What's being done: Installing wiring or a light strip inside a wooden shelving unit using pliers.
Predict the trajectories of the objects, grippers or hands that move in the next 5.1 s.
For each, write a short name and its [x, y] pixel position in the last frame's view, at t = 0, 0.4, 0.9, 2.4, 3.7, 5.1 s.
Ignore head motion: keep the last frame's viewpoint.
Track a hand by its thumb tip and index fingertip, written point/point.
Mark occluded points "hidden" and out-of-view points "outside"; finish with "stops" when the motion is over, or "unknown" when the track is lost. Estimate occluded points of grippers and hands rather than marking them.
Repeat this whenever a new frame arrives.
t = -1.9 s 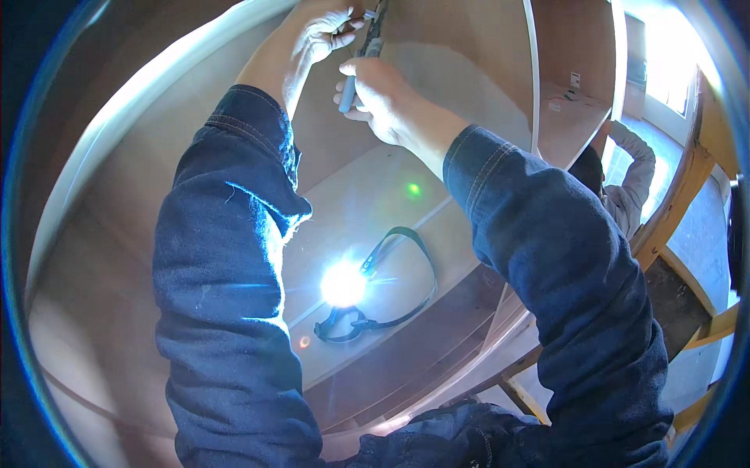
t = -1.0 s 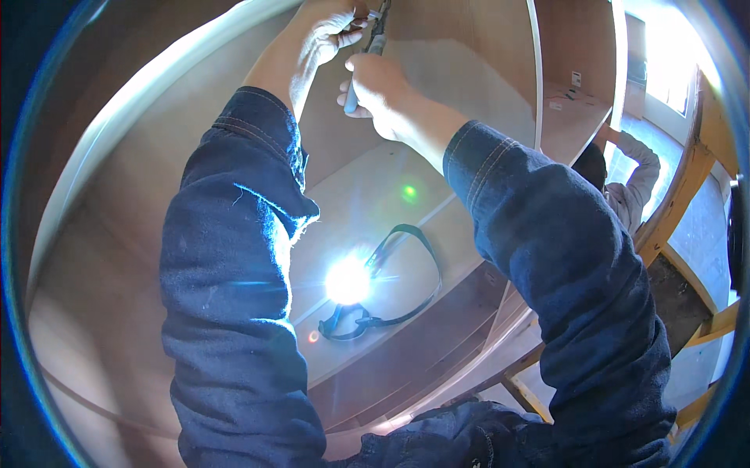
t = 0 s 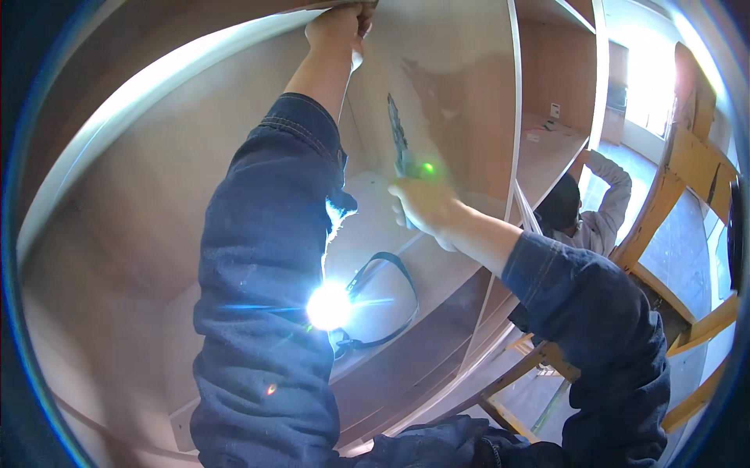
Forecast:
grey-handled needle-nose pliers: [404, 161] [423, 180] [420, 203] [426, 209] [427, 199] [435, 195]
left hand: [370, 5]/[375, 3] [364, 4]/outside [297, 13]/[308, 1] [277, 12]/outside [336, 1]/outside [357, 23]/[353, 1]
right hand: [400, 185]/[396, 195] [421, 213]/[422, 220] [430, 244]/[431, 252] [441, 260]/[435, 254] [439, 249]/[436, 236] [443, 244]/[436, 235]

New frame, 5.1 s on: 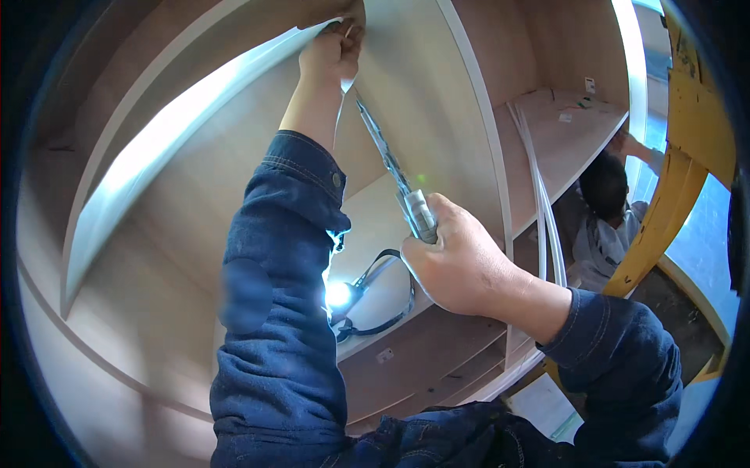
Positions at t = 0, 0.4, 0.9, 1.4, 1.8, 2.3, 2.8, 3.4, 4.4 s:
grey-handled needle-nose pliers: [408, 197] [403, 195] [401, 192] [413, 187] [420, 187] [414, 190] [411, 184] [421, 175] [424, 172]
left hand: [342, 39]/[334, 18] [341, 28]/[337, 16] [347, 28]/[340, 15] [322, 38]/[318, 22] [276, 68]/[273, 47] [267, 72]/[265, 49] [256, 85]/[254, 66] [241, 89]/[242, 81] [354, 305]/[337, 278]
right hand: [411, 244]/[417, 234] [408, 241]/[415, 235] [405, 246]/[413, 232] [415, 240]/[421, 231] [423, 236]/[431, 230] [420, 237]/[426, 233] [417, 237]/[424, 232] [420, 232]/[426, 219] [430, 228]/[432, 209]

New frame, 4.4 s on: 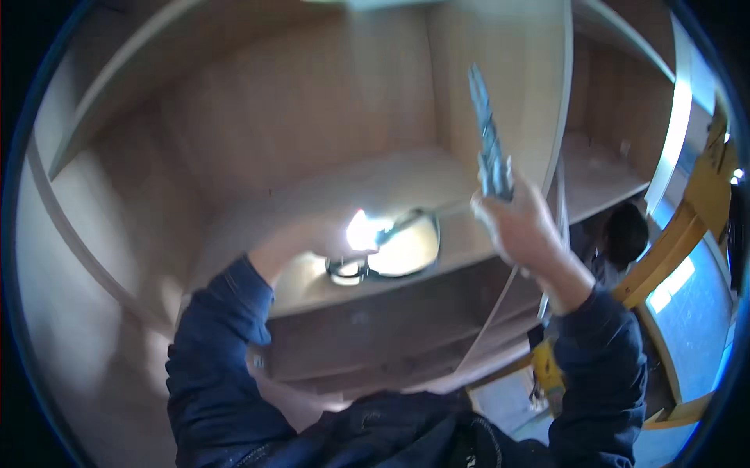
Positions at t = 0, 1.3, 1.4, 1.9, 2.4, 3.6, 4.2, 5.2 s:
grey-handled needle-nose pliers: [491, 152] [483, 170] [485, 181] [461, 213] [452, 216] [466, 198] [468, 203] [455, 203]
black headlamp with strap: [367, 234] [208, 70] [193, 27] outside [194, 16] hidden hidden [187, 3]
long thin white strip: [325, 253] [325, 253] [325, 253] [325, 253] [325, 253] [325, 253] [334, 236] [339, 216]
left hand: [370, 251]/[356, 222] [242, 65]/[251, 85] [238, 21]/[245, 50] outside [208, 9]/[193, 23] [85, 80]/[82, 87] [285, 252]/[293, 244] [295, 245]/[290, 242]
right hand: [482, 199]/[482, 185] [481, 212]/[489, 201] [481, 222]/[490, 210] [467, 255]/[478, 234] [463, 252]/[471, 232] [468, 238]/[476, 228] [464, 240]/[474, 229] [467, 234]/[475, 180]

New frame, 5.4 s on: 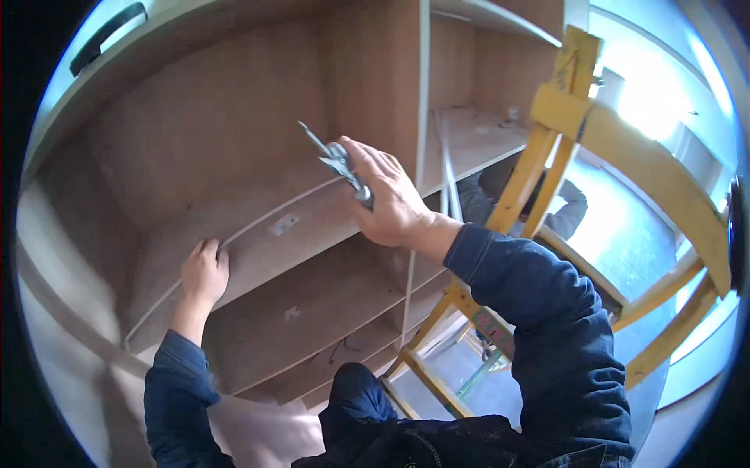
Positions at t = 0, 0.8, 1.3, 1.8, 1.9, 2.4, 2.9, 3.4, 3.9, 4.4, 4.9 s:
grey-handled needle-nose pliers: [340, 161] [585, 1] outside [548, 18] [546, 22] [552, 42] [546, 59] [526, 43] [523, 43] [516, 48] outside
long thin white strip: [258, 220] [260, 219] [264, 238] [269, 256] [262, 260] [264, 253] [250, 157] hidden hidden [130, 34] [174, 80]
left hand: [222, 251]/[218, 247] [217, 258]/[213, 256] [221, 272]/[218, 267] [226, 278]/[225, 272] [227, 278]/[226, 272] [204, 257]/[203, 248] [106, 205]/[101, 184] unknown
right hand: [356, 191]/[352, 139] [552, 0]/[561, 22] [552, 22]/[565, 43] [555, 41]/[574, 66] [556, 48]/[572, 71] [566, 63]/[574, 75] [558, 81]/[567, 90] [540, 58]/[549, 68] [537, 55]/[544, 65] [536, 60]/[541, 70] outside

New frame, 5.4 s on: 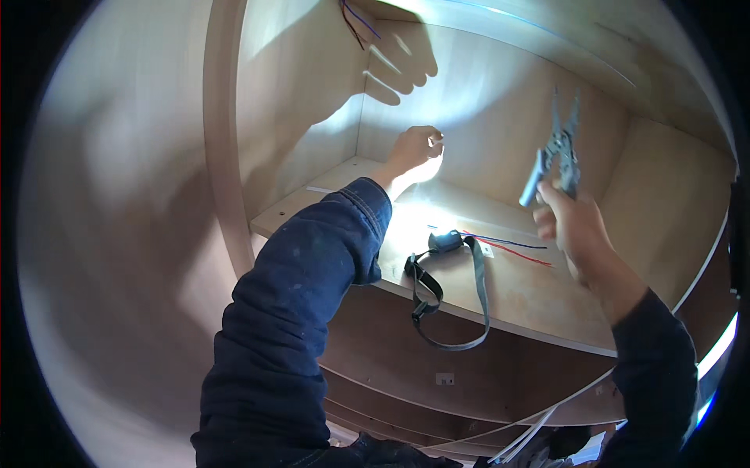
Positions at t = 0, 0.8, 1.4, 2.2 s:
grey-handled needle-nose pliers: [559, 150] [495, 194] [484, 218] [481, 220]
left hand: [433, 149]/[435, 146] [419, 140]/[414, 131] [353, 30]/[344, 36] [336, 8]/[338, 6]
right hand: [546, 188]/[539, 199] [521, 209]/[516, 210] [510, 236]/[510, 235] [508, 235]/[508, 235]

